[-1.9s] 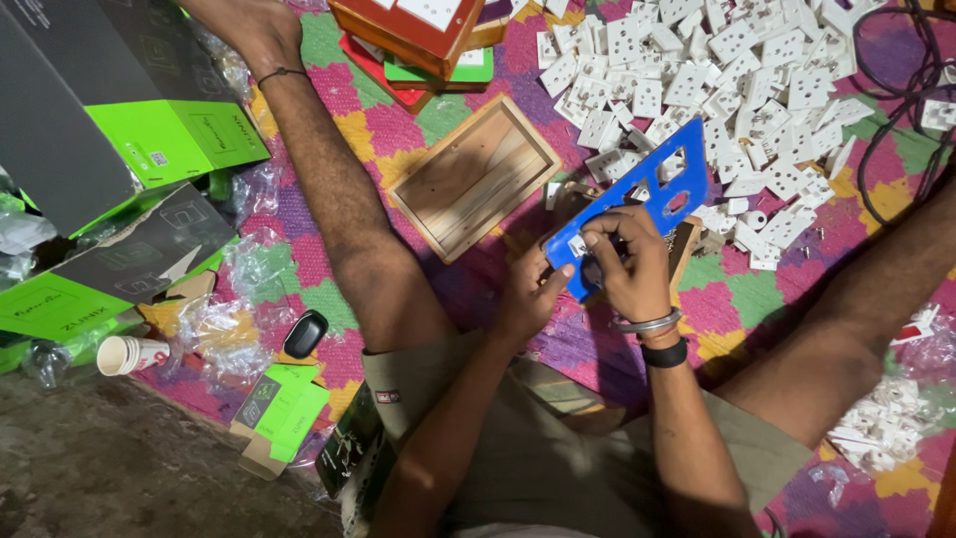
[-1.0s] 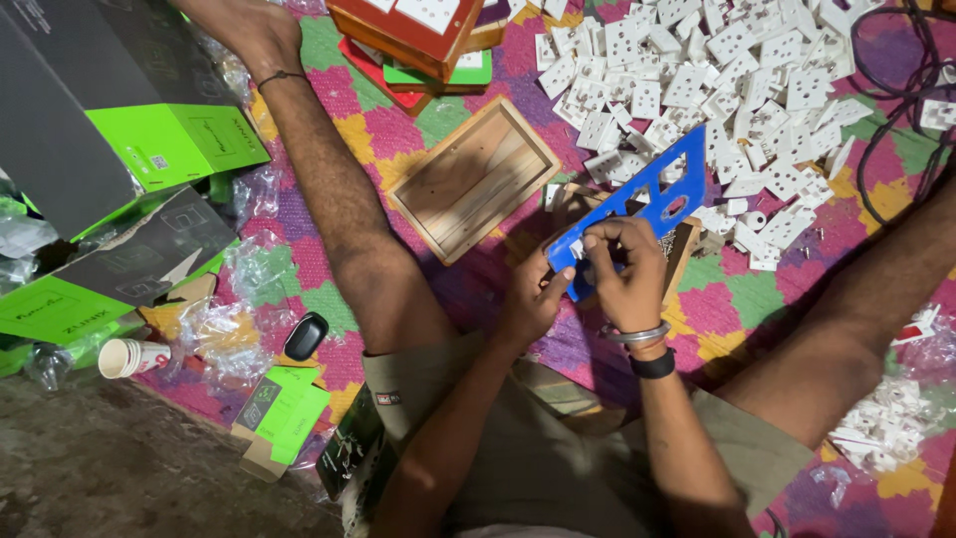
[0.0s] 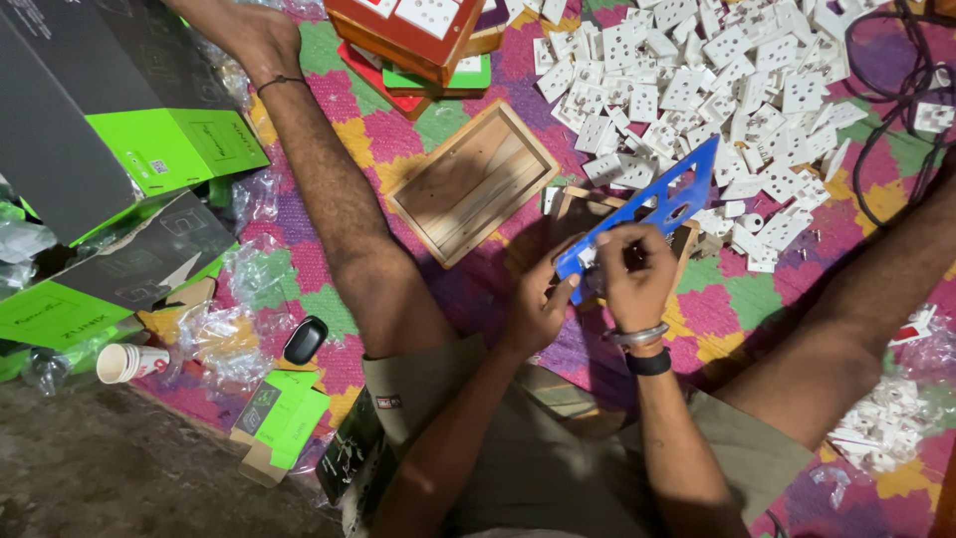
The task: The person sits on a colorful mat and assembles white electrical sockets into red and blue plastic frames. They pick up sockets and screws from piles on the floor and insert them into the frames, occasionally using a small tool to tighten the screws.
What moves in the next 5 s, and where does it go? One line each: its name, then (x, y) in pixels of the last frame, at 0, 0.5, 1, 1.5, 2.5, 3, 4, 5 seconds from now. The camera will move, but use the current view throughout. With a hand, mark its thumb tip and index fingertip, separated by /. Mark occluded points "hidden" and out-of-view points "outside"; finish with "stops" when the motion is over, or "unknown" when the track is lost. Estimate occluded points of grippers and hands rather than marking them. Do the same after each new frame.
blue plastic switchboard plate: (639, 214) (645, 213) (645, 213) (651, 212) (563, 193) (537, 187) (576, 210) (610, 235)
narrow white switch: hidden hidden hidden hidden hidden hidden (744, 240) (637, 284)
left hand: (576, 277)/(580, 239) (580, 278)/(584, 239) (582, 281)/(587, 242) (586, 281)/(592, 241) (465, 225)/(495, 202) (451, 220)/(489, 196) (494, 228)/(505, 206) (525, 241)/(544, 229)
right hand: (605, 234)/(615, 237) (610, 235)/(630, 240) (607, 242)/(630, 248) (611, 246)/(632, 249) (592, 267)/(581, 275) (759, 220)/(771, 208) (719, 238)/(754, 227) (635, 295)/(642, 259)

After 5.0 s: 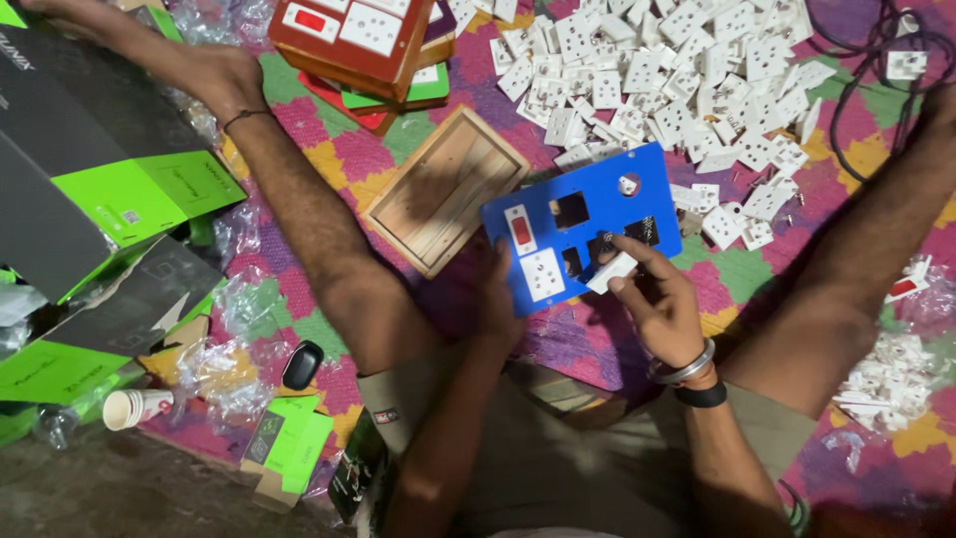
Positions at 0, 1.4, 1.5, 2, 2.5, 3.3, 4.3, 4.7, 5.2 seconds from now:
blue plastic switchboard plate: (583, 227) (519, 196) (528, 198) (540, 207) (562, 219) (566, 222) (558, 213) stops
narrow white switch: (611, 272) (516, 237) (523, 238) (537, 245) (557, 255) (564, 257) (554, 251) stops
left hand: (499, 245)/(518, 230) (437, 242)/(455, 217) (443, 241)/(458, 216) (458, 238)/(466, 212) (482, 244)/(496, 227) (490, 248)/(512, 231) (478, 245)/(483, 221) (482, 244)/(494, 221) (478, 241)/(492, 222)
right hand: (611, 284)/(612, 247) (629, 255)/(632, 241) (612, 261)/(615, 246) (642, 255)/(640, 252) (577, 286)/(569, 273) (580, 283)/(578, 278) (614, 259)/(619, 254) (632, 277)/(636, 274) (630, 267)/(615, 258)

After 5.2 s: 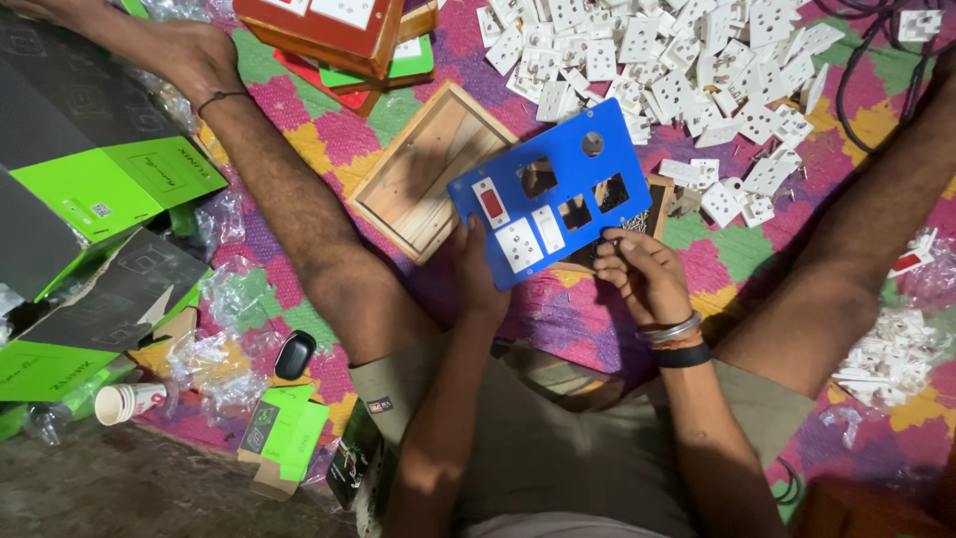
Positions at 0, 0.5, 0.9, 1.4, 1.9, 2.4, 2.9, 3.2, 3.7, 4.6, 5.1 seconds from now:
blue plastic switchboard plate: (550, 193) (574, 206) (590, 214) (598, 220) (597, 218) (609, 201) (646, 214) (573, 195) (486, 169) (520, 170) (548, 182)
narrow white switch: (548, 229) (568, 240) (582, 250) (586, 258) (585, 256) (592, 237) (613, 245) (542, 210) (456, 194) (496, 191) (524, 202)
left hand: (471, 218)/(485, 198) (495, 224)/(513, 208) (515, 231)/(529, 216) (525, 236)/(541, 225) (516, 236)/(524, 213) (524, 241)/(480, 202) (582, 293)/(607, 253) (516, 258)/(523, 234) (443, 249)/(447, 208) (485, 250)/(488, 230) (499, 256)/(513, 230)
right hand: (628, 245)/(612, 235) (605, 254)/(599, 238) (604, 250)/(592, 241) (599, 248)/(595, 240) (598, 238)/(618, 245) (663, 214)/(667, 211) (676, 181)/(672, 185) (586, 146)/(602, 137) (554, 251)/(563, 243) (570, 244)/(578, 236) (557, 215)/(554, 214)

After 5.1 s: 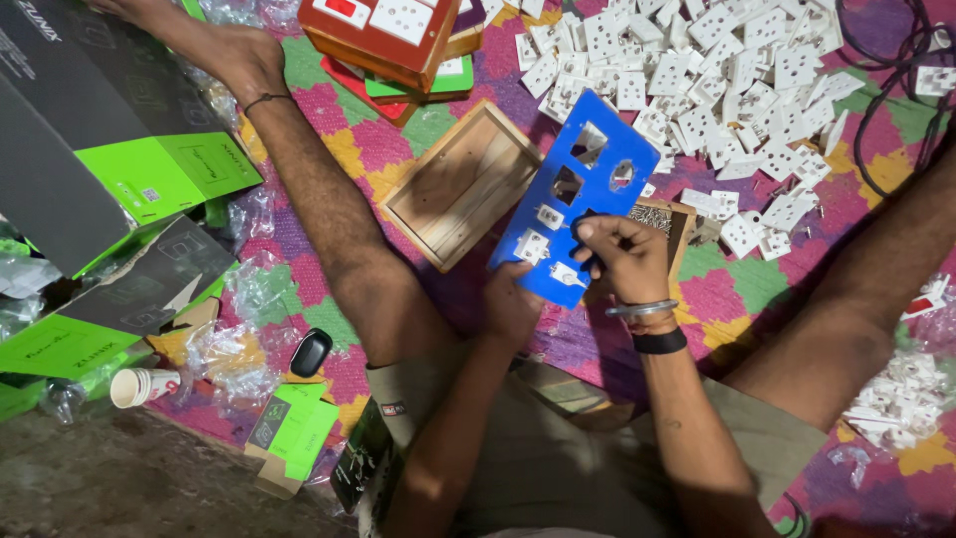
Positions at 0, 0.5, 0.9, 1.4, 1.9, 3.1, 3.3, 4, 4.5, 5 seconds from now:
blue plastic switchboard plate: (575, 199) (582, 201) (581, 204) (585, 204) (593, 208) (586, 207) (587, 204) (584, 202) (494, 181) (535, 191)
narrow white switch: (550, 217) (560, 221) (555, 222) (561, 224) (570, 227) (559, 225) (561, 224) (558, 220) (469, 200) (513, 205)
left hand: (522, 266)/(537, 243) (531, 271)/(546, 254) (526, 266)/(538, 258) (531, 273)/(546, 256) (549, 286)/(549, 272) (530, 271)/(545, 251) (531, 271)/(546, 253) (543, 276)/(545, 257) (455, 251)/(464, 216) (506, 262)/(505, 248)
right hand: (584, 230)/(580, 229) (582, 229)/(578, 229) (576, 241)/(578, 241) (576, 242)/(585, 233) (584, 241)/(591, 236) (556, 270)/(571, 249) (554, 274)/(581, 241) (566, 270)/(583, 242) (566, 260)/(584, 256) (588, 253)/(587, 246)

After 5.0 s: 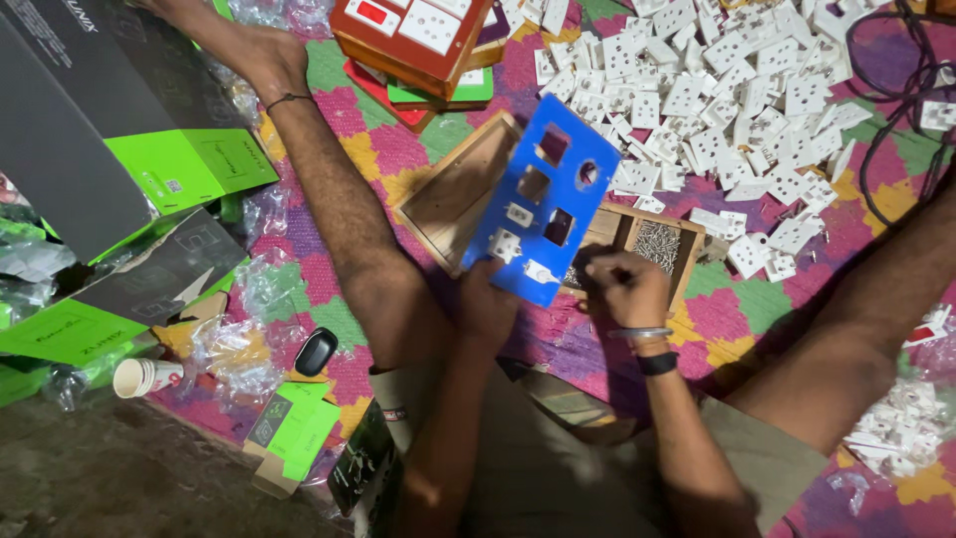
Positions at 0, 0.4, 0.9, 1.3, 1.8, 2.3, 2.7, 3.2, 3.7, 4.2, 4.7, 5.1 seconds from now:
blue plastic switchboard plate: (541, 200) (600, 238) (604, 238) (608, 237) (614, 243) (619, 245) (640, 231) (612, 212) (572, 209) (591, 216) (607, 239) (603, 236)
narrow white switch: (518, 214) (577, 249) (582, 250) (587, 249) (597, 254) (602, 258) (599, 255) (594, 250) (561, 244) (580, 250) (594, 272) (589, 271)
white five-pin socket: (748, 254) (748, 254) (748, 254) (748, 254) (748, 254) (748, 254) (748, 254) (748, 254) (752, 250) (769, 240) (653, 278) (633, 264)
left hand: (509, 270)/(509, 255) (552, 302)/(556, 288) (557, 302)/(564, 289) (554, 306)/(565, 290) (557, 312)/(573, 295) (563, 300)/(566, 290) (579, 305)/(597, 263) (499, 241)/(513, 212) (480, 227)/(507, 204) (502, 228)/(529, 206) (515, 243)/(536, 228) (509, 242)/(536, 228)
right hand: (592, 263)/(591, 256) (585, 240)/(584, 234) (594, 242)/(591, 238) (593, 241)/(598, 238) (608, 228)/(618, 236) (610, 240)/(631, 237) (657, 231)/(651, 239) (653, 254)/(656, 248) (751, 254)/(763, 258) (770, 268)/(776, 255) (668, 275)/(654, 262) (653, 262)/(656, 245)

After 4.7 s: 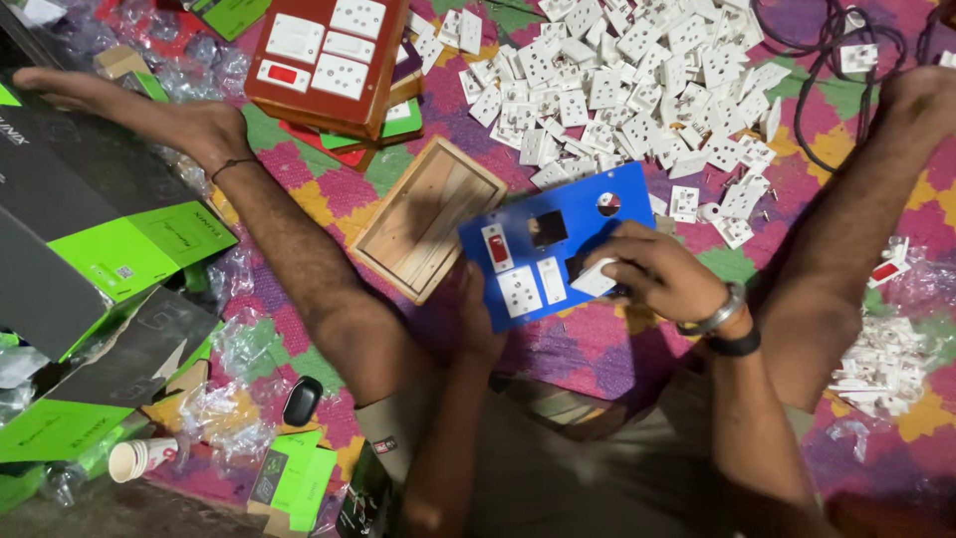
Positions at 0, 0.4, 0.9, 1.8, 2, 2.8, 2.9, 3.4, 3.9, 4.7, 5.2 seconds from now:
blue plastic switchboard plate: (557, 245) (552, 244) (520, 234) (539, 243) (539, 243) (538, 235) (525, 235) (518, 238) (541, 246) (560, 256) (575, 228)
narrow white switch: (551, 279) (545, 279) (517, 268) (536, 275) (538, 275) (532, 274) (523, 274) (518, 272) (540, 278) (556, 287) (559, 267)
white five-pin socket: (595, 278) (569, 269) (545, 253) (562, 262) (562, 262) (561, 256) (549, 257) (543, 256) (567, 267) (581, 276) (590, 249)
left hand: (470, 266)/(489, 248) (463, 267)/(488, 248) (433, 266)/(452, 240) (459, 268)/(474, 254) (462, 268)/(476, 254) (450, 278)/(468, 252) (436, 278)/(450, 253) (436, 270)/(447, 244) (465, 274)/(480, 256) (483, 281)/(499, 266) (505, 271)/(458, 243)
right hand: (608, 272)/(593, 262) (589, 263)/(587, 246) (595, 275)/(597, 264) (583, 288)/(581, 277) (584, 288)/(578, 277) (581, 279)/(596, 287) (593, 268)/(597, 276) (586, 273)/(589, 267) (606, 277)/(602, 269) (591, 260)/(614, 251) (662, 238)/(661, 209)

